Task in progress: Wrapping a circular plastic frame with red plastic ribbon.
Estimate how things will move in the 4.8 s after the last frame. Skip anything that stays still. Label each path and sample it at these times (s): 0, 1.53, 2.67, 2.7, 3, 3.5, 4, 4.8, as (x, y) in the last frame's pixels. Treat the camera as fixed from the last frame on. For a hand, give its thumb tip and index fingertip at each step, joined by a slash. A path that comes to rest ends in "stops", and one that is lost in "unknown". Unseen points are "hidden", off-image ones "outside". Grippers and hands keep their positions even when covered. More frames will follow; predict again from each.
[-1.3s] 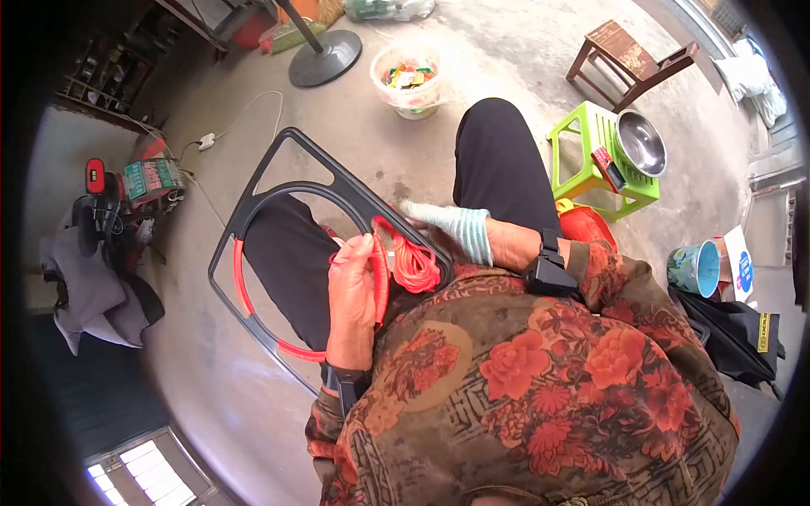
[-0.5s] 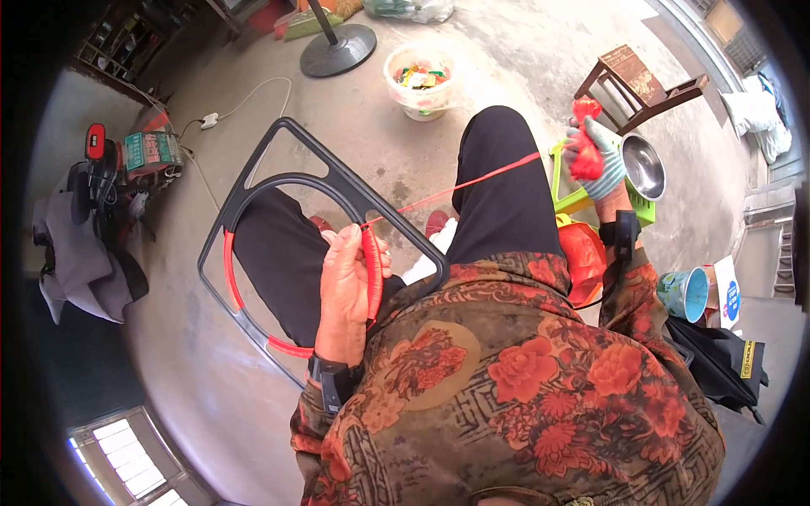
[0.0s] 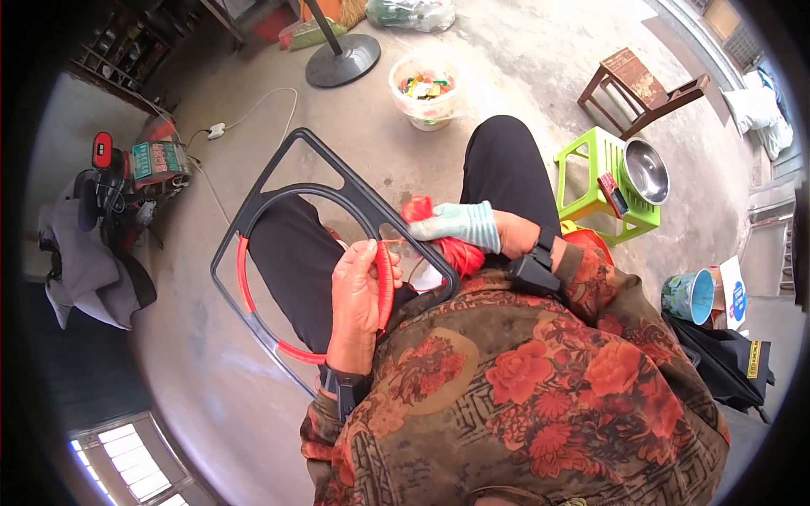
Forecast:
black plastic frame with ring: (321, 262) (317, 256) (317, 253) (315, 248) (318, 250) (318, 249) stops
red plastic ribbon bundle: (445, 240) (437, 233) (436, 222) (436, 216) (432, 221) (436, 220) (431, 222) (425, 228)
left hand: (369, 244)/(377, 246) (86, 412)/(66, 362) (114, 420)/(103, 375) (114, 421)/(102, 376) (109, 383)/(103, 331) (98, 368)/(90, 312) (84, 329)/(85, 261) (104, 253)/(125, 163)
right hand: (417, 227)/(412, 238) (406, 237)/(415, 241) (400, 229)/(401, 231) (398, 228)/(400, 230) (397, 235)/(406, 235) (400, 237)/(408, 243) (395, 237)/(406, 239) (390, 241)/(407, 248)

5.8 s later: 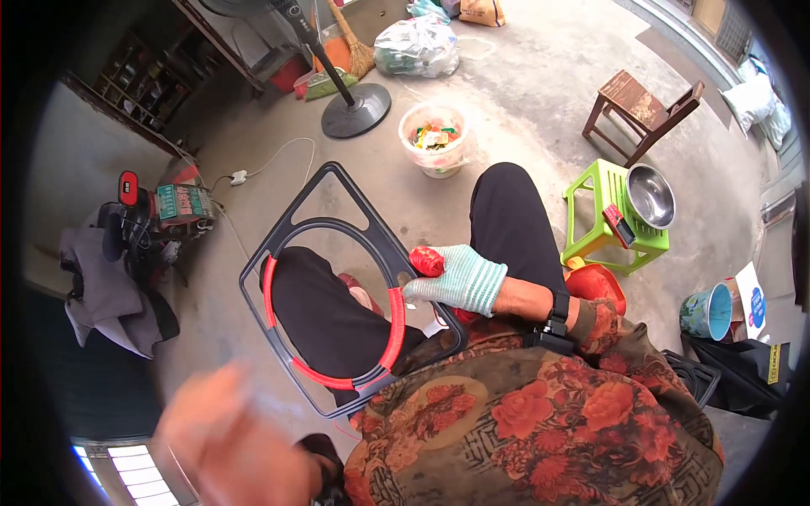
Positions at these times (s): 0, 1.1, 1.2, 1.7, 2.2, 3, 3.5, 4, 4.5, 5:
black plastic frame with ring: (339, 292) (339, 300) (342, 297) (339, 298) (338, 303) (334, 301) (342, 298) (341, 297) (337, 307) (334, 309)
red plastic ribbon bundle: (434, 269) (462, 214) (434, 213) (429, 299) (435, 319) (593, 204) (443, 221) (430, 271) (456, 324) (560, 214)
left hand: (260, 368)/(256, 323) (394, 290)/(408, 293) (400, 288)/(416, 291) (401, 288)/(414, 284) (394, 291)/(401, 293) (387, 283)/(400, 285) (402, 290)/(411, 295) (404, 284)/(412, 285) (400, 289)/(407, 291) (392, 287)/(407, 286)
right hand: (405, 292)/(420, 282) (451, 222)/(457, 201) (431, 213)/(437, 191) (388, 244)/(372, 259) (429, 318)/(426, 318) (592, 159)/(583, 163) (438, 215)/(443, 198) (398, 229)/(390, 266) (436, 285)/(429, 295) (572, 166)/(548, 175)

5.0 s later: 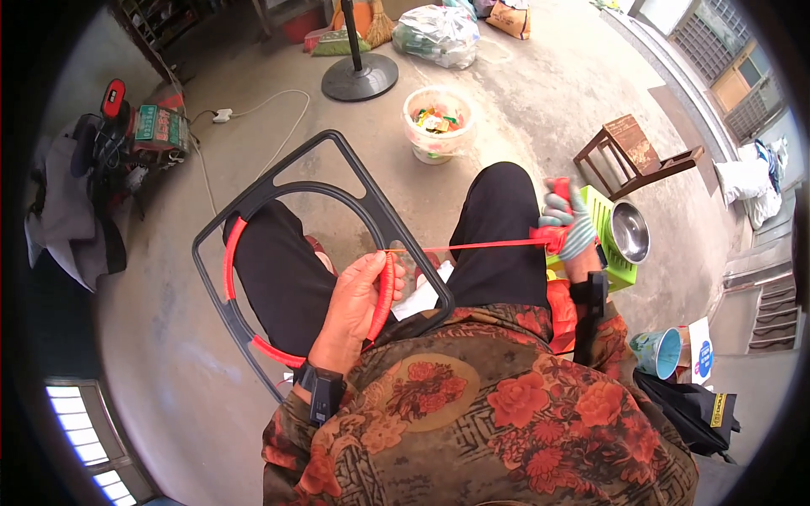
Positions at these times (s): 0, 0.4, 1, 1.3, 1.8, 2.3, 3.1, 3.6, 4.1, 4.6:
red plastic ribbon bundle: (556, 223) (496, 204) (419, 265) (421, 273) (419, 315) (525, 229) (353, 262) (413, 287) (456, 255) (527, 231)
left hand: (381, 253)/(396, 256) (372, 253)/(376, 257) (386, 270)/(397, 262) (391, 264)/(400, 257) (383, 262)/(389, 264) (380, 258)/(387, 262) (389, 258)/(400, 259) (376, 254)/(381, 258) (378, 256)/(388, 260) (375, 248)/(395, 255)
right hand: (577, 182)/(554, 184) (484, 184)/(489, 168) (391, 183)/(360, 219) (385, 244)/(371, 228) (413, 307)/(415, 292) (539, 185)/(523, 193) (375, 221)/(362, 235) (396, 261)/(401, 251) (462, 213)/(445, 230) (537, 195)/(514, 210)

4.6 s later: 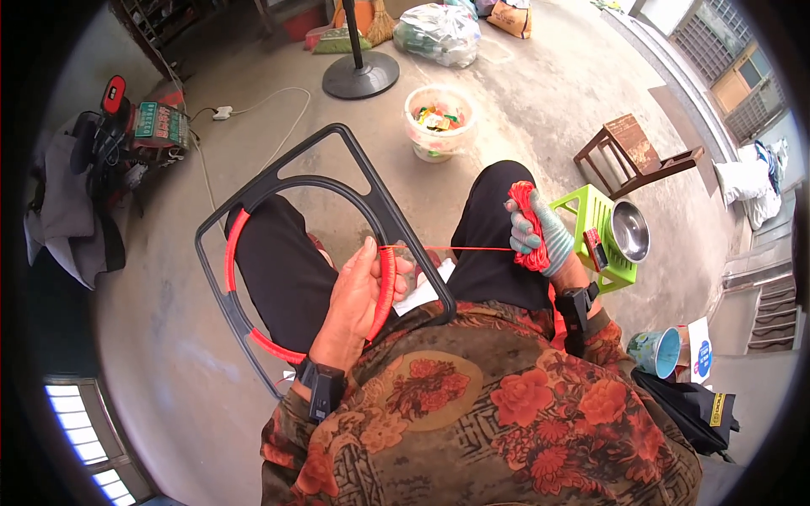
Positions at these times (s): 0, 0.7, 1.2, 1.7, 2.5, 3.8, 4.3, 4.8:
black plastic frame with ring: (314, 261) (313, 266) (318, 262) (312, 266) (312, 263) (310, 264) (324, 235) (312, 240)
red plastic ribbon bundle: (528, 228) (468, 199) (413, 251) (415, 302) (507, 227) (508, 243) (506, 241) (501, 235)
left hand: (376, 245)/(396, 252) (379, 253)/(395, 259) (387, 257)/(401, 256) (380, 254)/(386, 256) (374, 245)/(390, 247) (363, 247)/(378, 249) (373, 249)/(384, 257) (363, 250)/(375, 259)
right hand: (538, 192)/(515, 207) (459, 193)/(469, 183) (402, 186)/(363, 222) (410, 291)/(411, 279) (521, 182)/(500, 193) (513, 203)/(503, 202) (509, 204)/(500, 206) (499, 198)/(493, 202)

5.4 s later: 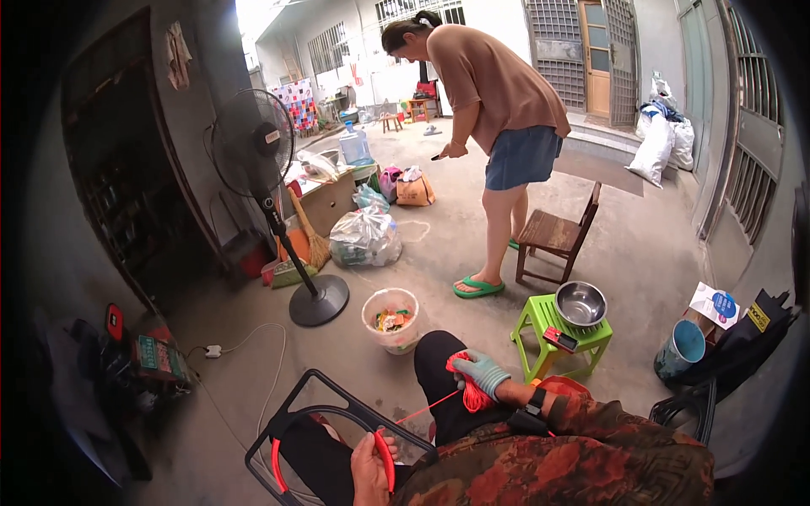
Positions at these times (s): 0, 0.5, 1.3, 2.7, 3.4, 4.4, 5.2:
black plastic frame with ring: (332, 449) (336, 450) (342, 445) hidden (346, 438) stops

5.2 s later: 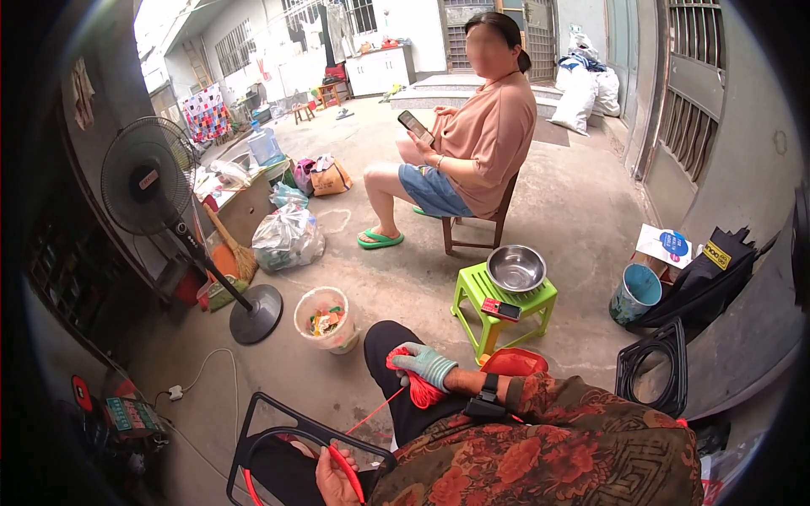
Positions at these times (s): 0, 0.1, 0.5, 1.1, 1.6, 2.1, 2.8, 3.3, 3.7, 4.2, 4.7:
black plastic frame with ring: (304, 460) (304, 461) (304, 461) (303, 462) (304, 470) (303, 479) (308, 465) (310, 469) (313, 469) (311, 471) (308, 476)
red plastic ribbon bundle: (416, 379) (416, 380) (416, 380) (422, 373) (427, 367) (396, 392) (296, 404) (372, 404) (331, 388) (366, 437) (376, 453)

